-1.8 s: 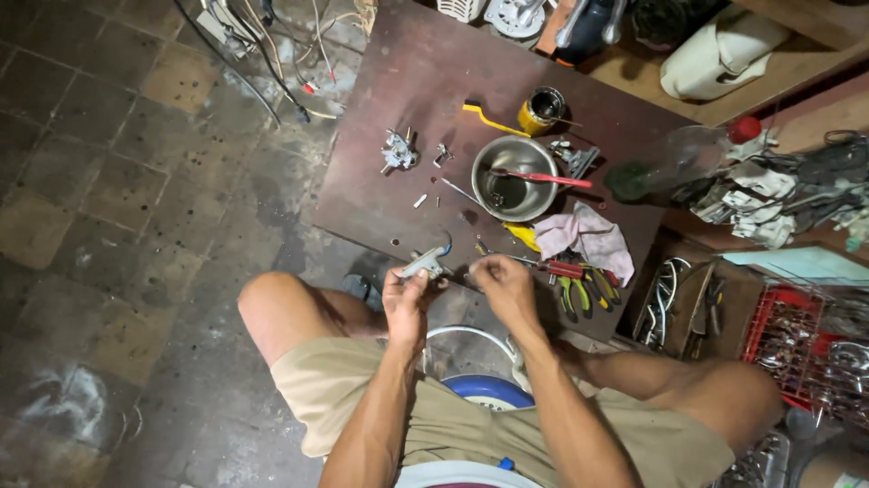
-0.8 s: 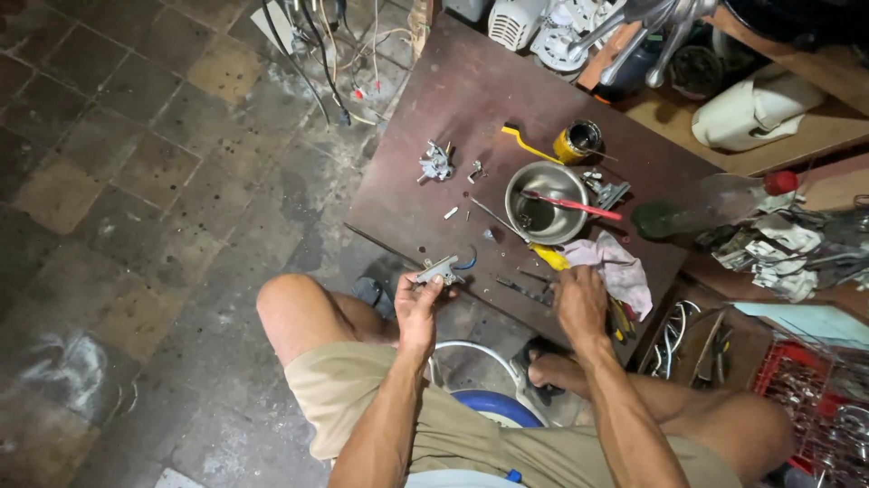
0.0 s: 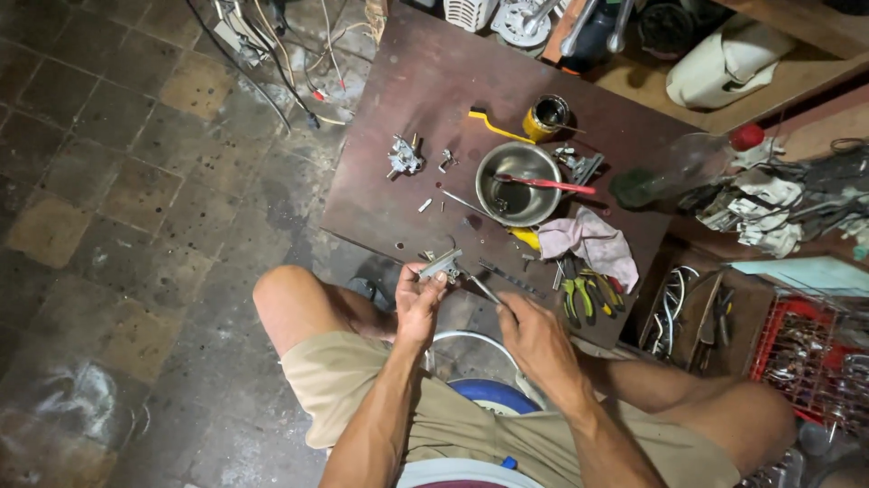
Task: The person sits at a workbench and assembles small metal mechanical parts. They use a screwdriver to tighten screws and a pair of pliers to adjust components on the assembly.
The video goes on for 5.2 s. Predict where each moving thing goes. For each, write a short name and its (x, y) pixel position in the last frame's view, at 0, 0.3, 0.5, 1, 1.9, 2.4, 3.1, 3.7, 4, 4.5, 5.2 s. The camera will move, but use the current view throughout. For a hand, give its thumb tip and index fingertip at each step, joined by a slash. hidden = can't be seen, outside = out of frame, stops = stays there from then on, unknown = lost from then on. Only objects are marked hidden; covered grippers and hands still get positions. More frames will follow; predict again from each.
metal valve assembly: (441, 266) (446, 270) (445, 272) (458, 283) (463, 284) (462, 283) (463, 284) (460, 283) (410, 259) (395, 261) (453, 277)
red-handled screwdriver: (493, 298) (488, 300) (487, 302) (487, 310) (489, 309) (492, 311) (490, 311) (487, 308) (455, 219) (430, 199) (528, 299)
left hand: (442, 273)/(429, 266) (448, 277)/(434, 269) (449, 282)/(432, 273) (463, 302)/(441, 288) (469, 301)/(448, 288) (470, 300)/(449, 287) (468, 297)/(448, 285) (467, 298)/(447, 286) (405, 263)/(397, 261) (378, 262)/(384, 264) (444, 267)/(451, 265)
right hand: (499, 316)/(492, 305) (491, 308)/(486, 298) (490, 313)/(486, 303) (493, 316)/(490, 326) (487, 313)/(490, 316) (478, 318)/(491, 303) (486, 313)/(490, 314) (488, 309)/(482, 311) (450, 220)/(455, 225) (434, 218)/(446, 208) (508, 273)/(509, 267)

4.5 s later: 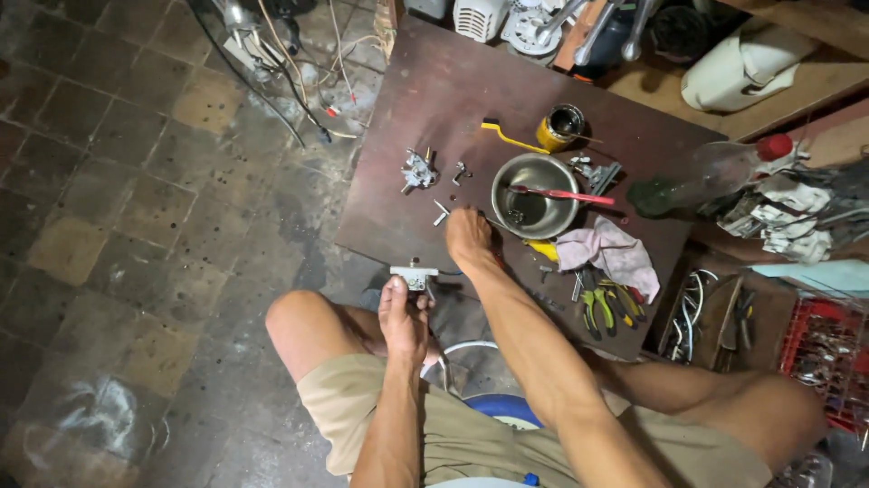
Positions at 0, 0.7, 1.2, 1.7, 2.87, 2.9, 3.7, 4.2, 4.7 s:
metal valve assembly: (414, 278) (473, 292) (494, 293) (485, 291) stops
red-handled screwdriver: (447, 213) (552, 320) (527, 304) (509, 299) (506, 317) (506, 316) (517, 327) stops
left hand: (397, 279)/(402, 281) (464, 283)/(470, 280) (486, 294)/(486, 281) (472, 290)/(475, 279) (489, 304)/(483, 283) stops
right hand: (450, 230)/(461, 220) (530, 289)/(530, 283) (497, 299)/(495, 294) (515, 310)/(511, 306) (505, 325)/(507, 321) (507, 321)/(506, 323) (498, 333)/(510, 320) (513, 321)/(507, 333) (505, 332)/(515, 326)

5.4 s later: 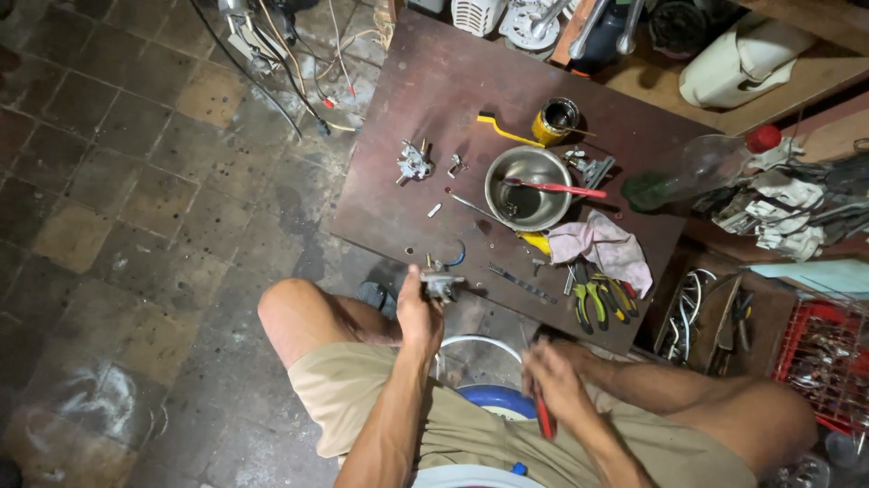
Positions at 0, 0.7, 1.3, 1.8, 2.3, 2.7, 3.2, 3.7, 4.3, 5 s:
metal valve assembly: (439, 282) (450, 261) (446, 264) (448, 266) (441, 261) (447, 266) (428, 262) (424, 267) (418, 270) (431, 271)
red-handled screwdriver: (539, 394) (481, 324) (474, 319) (478, 336) (466, 335) (471, 331) (502, 334) (471, 335) stops
left hand: (413, 269)/(424, 273) (427, 239)/(434, 242) (415, 246)/(424, 243) (420, 244)/(438, 245) (409, 237)/(428, 242) (418, 243)/(441, 247) (419, 256)/(423, 251) (411, 255)/(419, 255) (398, 252)/(413, 256) (410, 242)/(427, 251)
right hand: (529, 359)/(522, 369) (488, 348)/(484, 313) (484, 346)/(475, 322) (474, 349)/(476, 324) (461, 348)/(462, 325) (468, 351)/(470, 324) (507, 355)/(504, 324) (477, 351)/(471, 324) (475, 353)/(467, 327) (471, 349)/(469, 327)

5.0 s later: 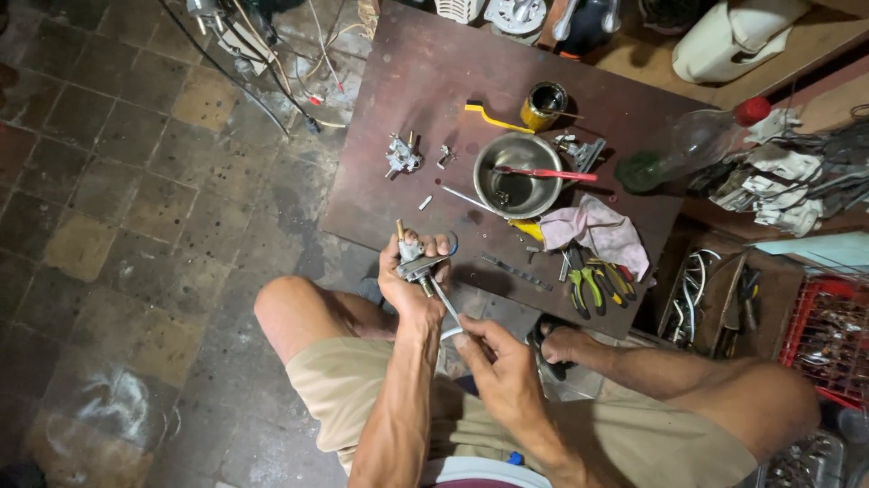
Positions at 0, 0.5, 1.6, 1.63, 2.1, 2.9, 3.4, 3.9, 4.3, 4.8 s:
metal valve assembly: (418, 264) (428, 255) (393, 285) (392, 286) (389, 285) (396, 291) (394, 296) (397, 297) (394, 296) (420, 277)
red-handled screwdriver: (459, 323) (468, 319) (538, 263) (540, 263) (543, 271) stops
pink cloth rag: (596, 230) (596, 230) (596, 230) (596, 230) (619, 217) (683, 200) (674, 199) (685, 188) (662, 170) (662, 170)
clear plastic bottle with red cap: (688, 145) (688, 145) (688, 145) (688, 145) (688, 145) (688, 145) (688, 145) (690, 143) (696, 119) (685, 100)
left hand: (396, 237)/(413, 244) (407, 230)/(424, 239) (380, 270)/(391, 270) (380, 271)/(391, 270) (376, 272)/(387, 270) (382, 274)/(393, 276) (382, 279)/(393, 282) (384, 283)/(393, 280) (380, 287)/(386, 281) (408, 257)/(413, 256)
right hand: (460, 341)/(459, 319) (469, 334)/(466, 319) (540, 275)/(547, 265) (548, 269)/(557, 258) (636, 224)/(637, 214) (694, 212)/(695, 190) (648, 228)/(672, 207) (640, 198)/(709, 166) (638, 160)/(674, 139) (626, 147)/(657, 116)

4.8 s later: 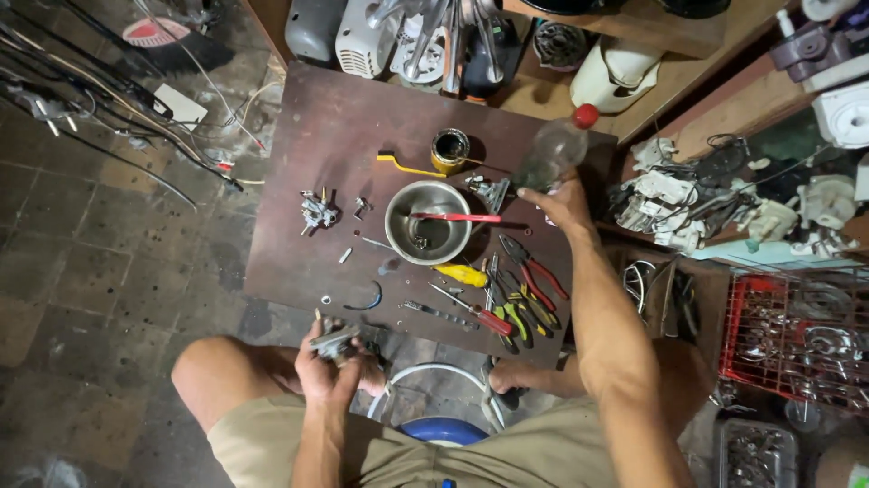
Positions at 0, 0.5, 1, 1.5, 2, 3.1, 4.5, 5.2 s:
metal valve assembly: (333, 342) (390, 320) (369, 346) (367, 375) (360, 386) (374, 391) (339, 337) (346, 338)
left hand: (319, 323)/(324, 322) (373, 306)/(378, 301) (369, 347)/(367, 329) (352, 369)/(356, 352) (349, 390)/(352, 369) (372, 407)/(354, 386) (319, 342)/(332, 319) (356, 348)/(342, 321)
right hand: (519, 193)/(547, 161) (491, 292)/(496, 275) (482, 306)/(492, 299) (484, 307)/(491, 299) (482, 308)/(491, 299) (483, 309)/(490, 300) (523, 296)/(528, 296) (455, 343)/(465, 324)

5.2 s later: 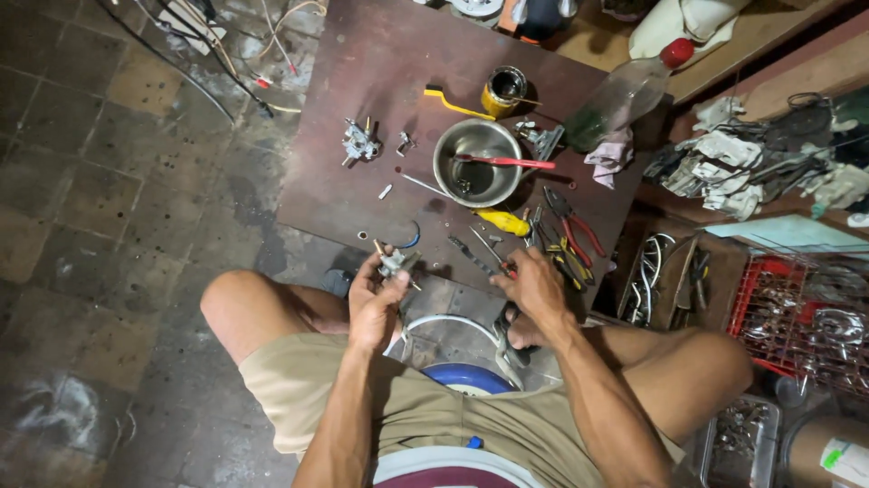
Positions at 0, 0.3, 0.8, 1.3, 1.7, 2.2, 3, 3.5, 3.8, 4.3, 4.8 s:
metal valve assembly: (395, 264) (406, 267) (409, 272) (418, 283) (420, 277) (444, 296) (442, 307) (439, 308) (441, 305) (478, 401) (531, 431)
dark flat metal blade: (474, 258) (468, 253) (462, 259) (489, 254) (500, 271) (480, 321) (495, 314) (489, 313) (476, 334) (550, 283) (522, 279)
left hand: (407, 274)/(389, 248) (430, 289)/(397, 259) (442, 295)/(391, 269) (447, 304)/(403, 280) (448, 296)/(397, 275) (457, 327)/(426, 283) (446, 340)/(431, 293) (439, 335)/(431, 291) (441, 334)/(434, 290) (436, 480)/(427, 403) outside/(497, 459)
right hand: (494, 284)/(504, 267) (480, 279)/(488, 277) (481, 274)/(491, 266) (490, 270)/(499, 267) (519, 266)/(507, 259) (495, 326)/(499, 311) (518, 302)/(514, 300) (514, 310)/(525, 314) (498, 336)/(501, 329) (534, 273)/(538, 264) (510, 275)/(508, 265)

